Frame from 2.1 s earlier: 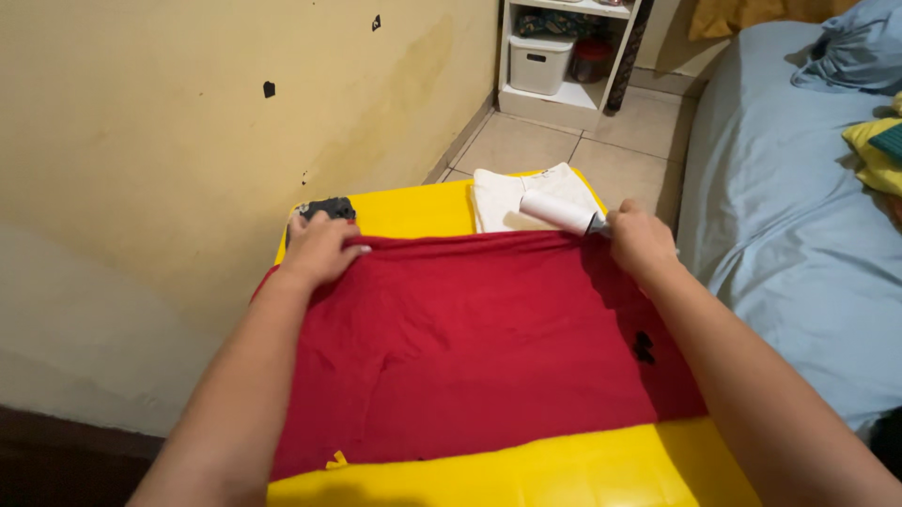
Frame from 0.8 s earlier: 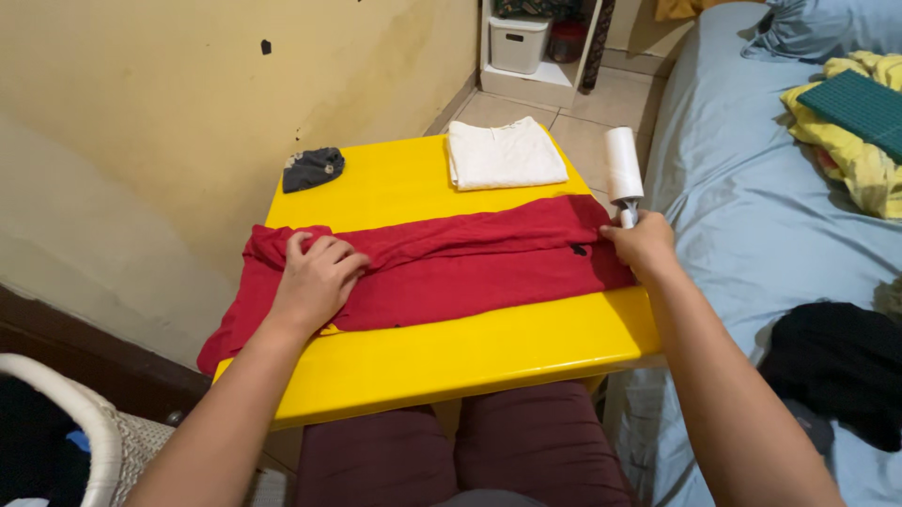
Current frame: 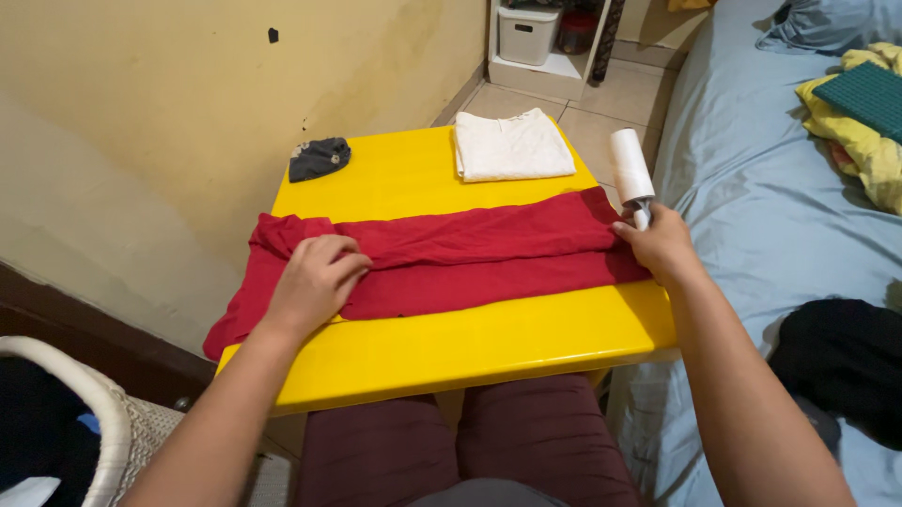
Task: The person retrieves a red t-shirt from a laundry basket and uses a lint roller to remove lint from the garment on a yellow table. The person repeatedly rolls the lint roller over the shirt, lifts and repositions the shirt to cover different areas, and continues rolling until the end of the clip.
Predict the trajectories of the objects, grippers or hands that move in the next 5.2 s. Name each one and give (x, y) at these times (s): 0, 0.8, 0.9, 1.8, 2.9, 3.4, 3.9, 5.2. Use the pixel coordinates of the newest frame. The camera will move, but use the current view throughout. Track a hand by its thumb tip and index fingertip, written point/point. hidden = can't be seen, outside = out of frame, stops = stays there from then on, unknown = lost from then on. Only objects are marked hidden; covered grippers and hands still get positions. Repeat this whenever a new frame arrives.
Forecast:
white lint roller: (634, 179) (623, 190) (628, 176) (612, 146) (568, 180) (567, 176) (565, 177) (577, 164)
left hand: (362, 271)/(363, 261) (381, 285)/(376, 278) (375, 267)/(372, 261) (358, 218)/(354, 220) (352, 223)/(351, 225) (375, 226)/(371, 223) (370, 223)/(369, 220) (415, 208)/(417, 208)
right hand: (616, 227)/(630, 220) (625, 234)/(643, 222) (628, 216)/(642, 210) (594, 190)/(610, 188) (600, 208)/(602, 206) (600, 207)/(605, 203) (600, 208)/(602, 203) (604, 192)/(609, 189)

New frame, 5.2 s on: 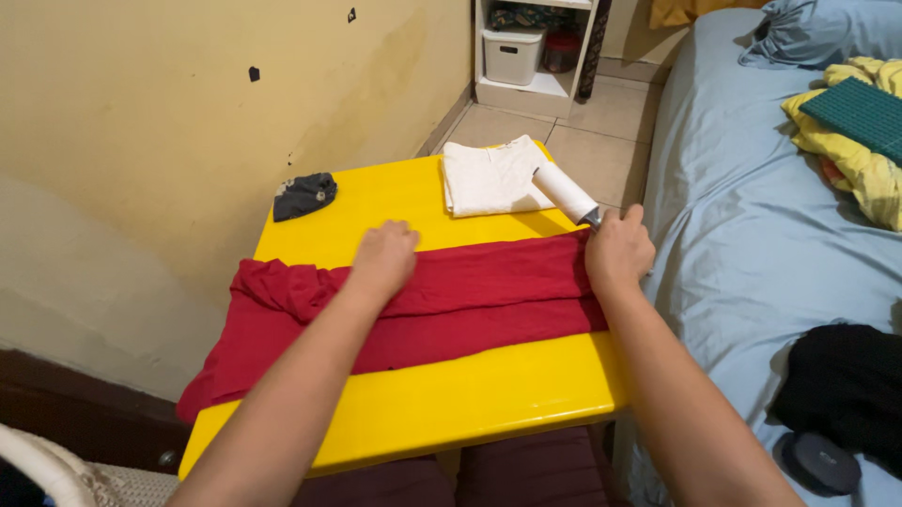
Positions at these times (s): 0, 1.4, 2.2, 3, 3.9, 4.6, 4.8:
red t-shirt: (420, 304) (421, 311) (443, 300) (422, 314) (433, 316) (427, 315) (424, 316)
white lint roller: (572, 199) (562, 270) (338, 244) (262, 286) (362, 240) (361, 252) (366, 249)
left hand: (407, 249)/(409, 248) (510, 283)/(476, 247) (256, 274)/(235, 255) (197, 350)/(222, 338) (249, 281)/(255, 301) (229, 278)/(230, 281) (205, 275)/(210, 275)
right hand: (601, 226)/(607, 224) (595, 308)/(610, 291) (346, 301)/(360, 306) (293, 343)/(283, 332) (384, 290)/(390, 280) (390, 270)/(402, 268) (393, 269)/(406, 267)

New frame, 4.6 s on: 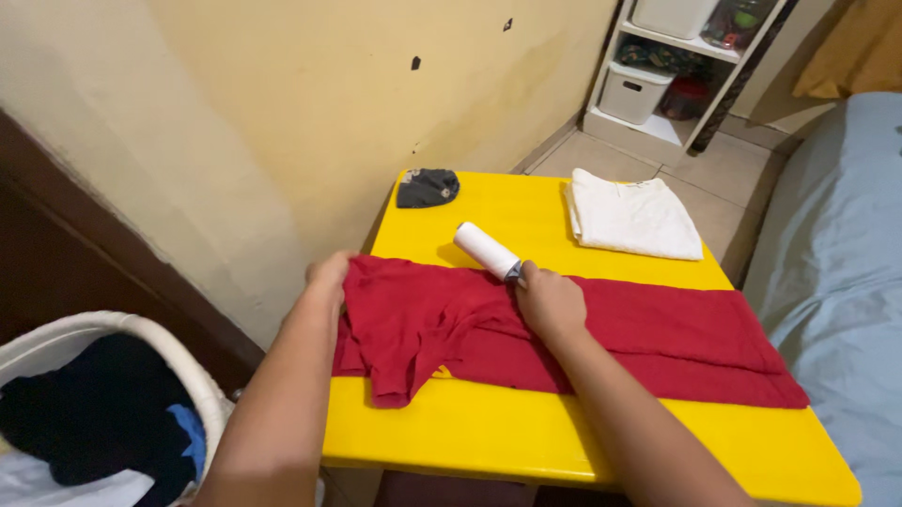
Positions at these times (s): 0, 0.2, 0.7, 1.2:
white lint roller: (495, 256) (501, 254) (504, 252) (422, 310)
left hand: (353, 249)/(350, 251) (334, 240)/(337, 241) (341, 290)/(322, 281) (383, 386)/(383, 371)
right hand: (519, 281)/(531, 282) (524, 281)/(536, 282) (520, 284)/(533, 282) (438, 360)/(452, 339)

